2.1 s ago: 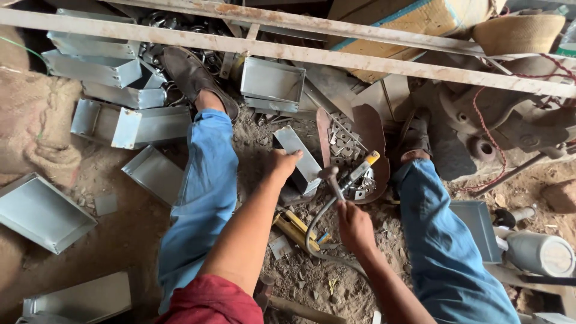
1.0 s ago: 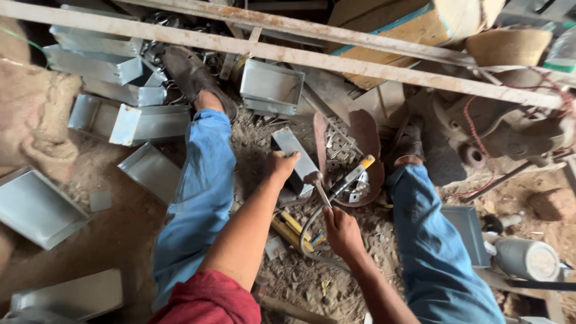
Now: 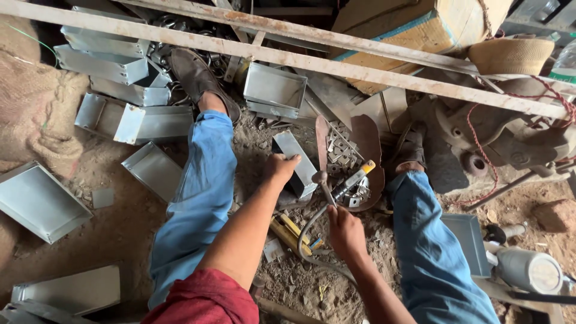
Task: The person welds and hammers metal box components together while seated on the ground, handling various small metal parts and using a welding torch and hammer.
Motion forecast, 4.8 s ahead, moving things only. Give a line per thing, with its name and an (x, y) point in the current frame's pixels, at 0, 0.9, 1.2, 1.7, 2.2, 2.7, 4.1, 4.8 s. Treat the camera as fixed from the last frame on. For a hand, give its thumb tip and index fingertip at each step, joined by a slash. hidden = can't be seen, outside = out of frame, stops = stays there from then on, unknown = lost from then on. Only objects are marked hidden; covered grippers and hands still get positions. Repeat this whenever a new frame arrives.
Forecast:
small galvanized metal box: (295, 165) (287, 164) (291, 179) (292, 178) (294, 177) (293, 182) stops
small metal-handled ball-peen hammer: (328, 195) (360, 199) (357, 194) (332, 184) (346, 184) (321, 197) (333, 176) (334, 170)
left hand: (301, 157)/(292, 164) (288, 144)/(289, 147) (300, 164)/(293, 168) (299, 163)/(294, 166) (298, 161)/(292, 164) (298, 163)/(294, 166) stops
right hand: (334, 207)/(333, 221) (363, 213)/(361, 227) (361, 206)/(358, 224) (336, 199)/(331, 216) (346, 201)/(338, 212) (328, 207)/(327, 220) (328, 190)/(329, 205) (335, 185)/(331, 199)

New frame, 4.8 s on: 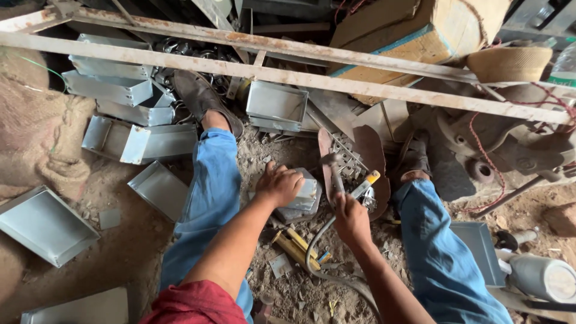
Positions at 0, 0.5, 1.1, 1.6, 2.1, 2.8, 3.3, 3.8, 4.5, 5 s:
small galvanized metal box: (298, 193) (300, 191) (293, 181) (301, 173) (300, 174) (298, 171) (296, 169) (299, 173) (299, 194) (298, 195)
small metal-handled ball-peen hammer: (337, 180) (334, 198) (357, 212) (350, 203) (340, 194) (340, 190) (326, 193) (366, 230) (368, 234) (382, 211)
left hand: (302, 178)/(298, 177) (302, 178)/(297, 178) (302, 188)/(295, 182) (307, 194)/(298, 202) (307, 193)/(300, 195) (307, 193)/(299, 197) (305, 190)/(297, 196) (303, 192)/(298, 180) (305, 170)/(301, 167) (302, 158)/(295, 166)
right hand: (339, 195)/(336, 208) (339, 212)/(339, 228) (359, 229)/(357, 247) (348, 213)/(345, 224) (346, 210)/(346, 228) (338, 211)/(338, 226) (329, 211)/(327, 222) (368, 249)/(365, 267) (371, 254)/(369, 274) (383, 230)/(371, 244)

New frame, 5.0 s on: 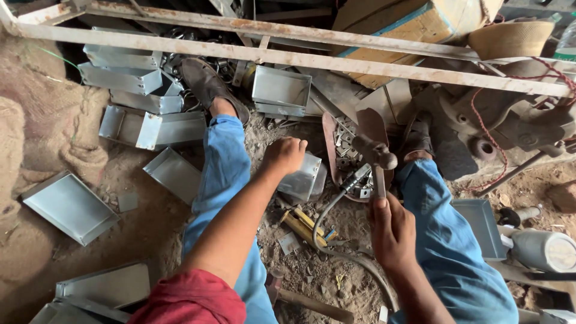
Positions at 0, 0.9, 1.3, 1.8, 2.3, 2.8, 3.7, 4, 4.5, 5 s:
small galvanized metal box: (300, 176) (301, 178) (301, 177) (303, 175) (309, 174) (307, 169) (295, 172) (297, 170) (289, 156) (292, 173)
small metal-handled ball-peen hammer: (380, 183) (338, 176) (354, 166) (358, 176) (376, 212) (367, 207) (336, 173) (345, 161) (373, 200) (369, 187)
left hand: (304, 140)/(297, 148) (303, 141)/(297, 152) (303, 141)/(297, 152) (306, 135)/(299, 144) (300, 160)/(298, 156) (314, 175)/(305, 154) (298, 185)/(300, 152) (300, 186)/(302, 153) (296, 152)/(290, 150) (291, 164)/(292, 171)
right hand: (380, 200)/(370, 215) (348, 192)/(345, 211) (351, 182)/(348, 199) (359, 193)/(358, 212) (378, 228)/(375, 248) (370, 223)/(366, 241) (341, 186)/(339, 203) (346, 174)/(344, 189) (374, 213)/(371, 231) (364, 200)/(356, 211)

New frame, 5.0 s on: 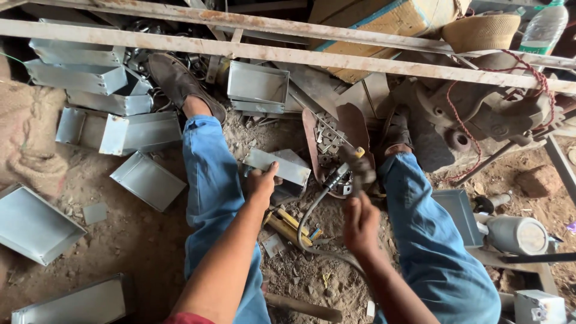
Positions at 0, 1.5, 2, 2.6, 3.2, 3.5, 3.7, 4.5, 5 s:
small galvanized metal box: (277, 173) (276, 168) (278, 160) (279, 189) (278, 187) (275, 188) (291, 179) (293, 224) (289, 236)
small metal-handled ball-peen hammer: (357, 184) (345, 199) (369, 198) (341, 193) (332, 178) (339, 196) (367, 225) (370, 275) (370, 275)
left hand: (276, 163)/(277, 171) (274, 160)/(274, 164) (277, 133)/(275, 144) (284, 172)/(276, 184) (283, 171)/(277, 176) (284, 165)/(273, 175) (277, 157)/(273, 171) (261, 195)/(286, 187) (274, 211)/(290, 208)
right hand: (353, 198)/(345, 209) (349, 210)/(352, 232) (365, 211)/(359, 229) (339, 210)/(333, 219) (329, 194)/(327, 207) (343, 210)/(343, 220) (374, 232)/(379, 238) (363, 215)/(362, 204) (337, 237)/(329, 216)

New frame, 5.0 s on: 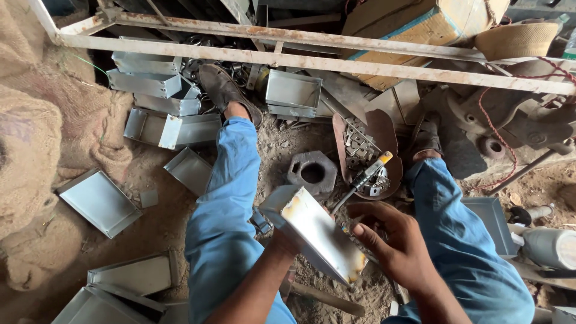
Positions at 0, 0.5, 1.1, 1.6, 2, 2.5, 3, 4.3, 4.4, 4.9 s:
small galvanized metal box: (313, 234) (316, 242) (307, 172) stops
heavy wooden-handled hammer: (318, 295) (318, 295) (318, 295) (318, 295) (318, 295) (310, 295) (321, 271) (376, 238) (377, 238) (385, 237)
left hand: (299, 210)/(315, 208) (298, 203)/(297, 203) (256, 184)/(267, 183) (269, 185)/(274, 200) (287, 196)/(285, 194) (260, 243)/(259, 243) (259, 240)/(258, 243) (314, 164)/(309, 161) stops
right hand: (354, 228)/(349, 211) (323, 252)/(321, 248) (308, 201)/(302, 201) (369, 233)/(366, 215) (336, 297)/(328, 280) (328, 310)/(326, 298) (333, 295)/(338, 299) (367, 256)/(368, 256) (367, 256)/(367, 251) (382, 250)/(379, 261)

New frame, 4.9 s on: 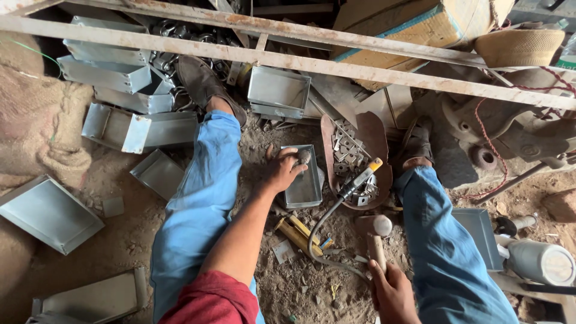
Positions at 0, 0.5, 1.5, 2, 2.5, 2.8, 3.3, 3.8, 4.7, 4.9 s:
small galvanized metal box: (301, 177) (301, 177) (301, 177) (304, 175) (298, 156) (316, 175) (306, 181) (303, 172) (299, 178) (299, 178)
heavy wooden-handled hammer: (377, 250) (383, 246) (370, 205) (382, 239) (378, 241) (375, 239) (373, 241) stops
short steel punch: (303, 158) (302, 161) (284, 144) (282, 175) hidden hidden hidden hidden (277, 178) (276, 166)
left hand: (305, 167)/(299, 162) (305, 170)/(299, 164) (286, 143)/(283, 146) (292, 182)/(282, 189) (314, 172)/(325, 183) (312, 175)/(326, 187) (306, 183)/(320, 197) (301, 171)/(315, 184) (288, 182)/(279, 179) (285, 164)/(282, 162)
right hand: (372, 263)/(369, 273) (378, 256)/(373, 264) (366, 223)/(366, 229) (378, 254)/(377, 267) (373, 252)/(378, 273) (371, 253)/(376, 272) (369, 254)/(375, 272) (369, 254)/(374, 268) (369, 257)/(371, 271) (369, 258)/(371, 272)

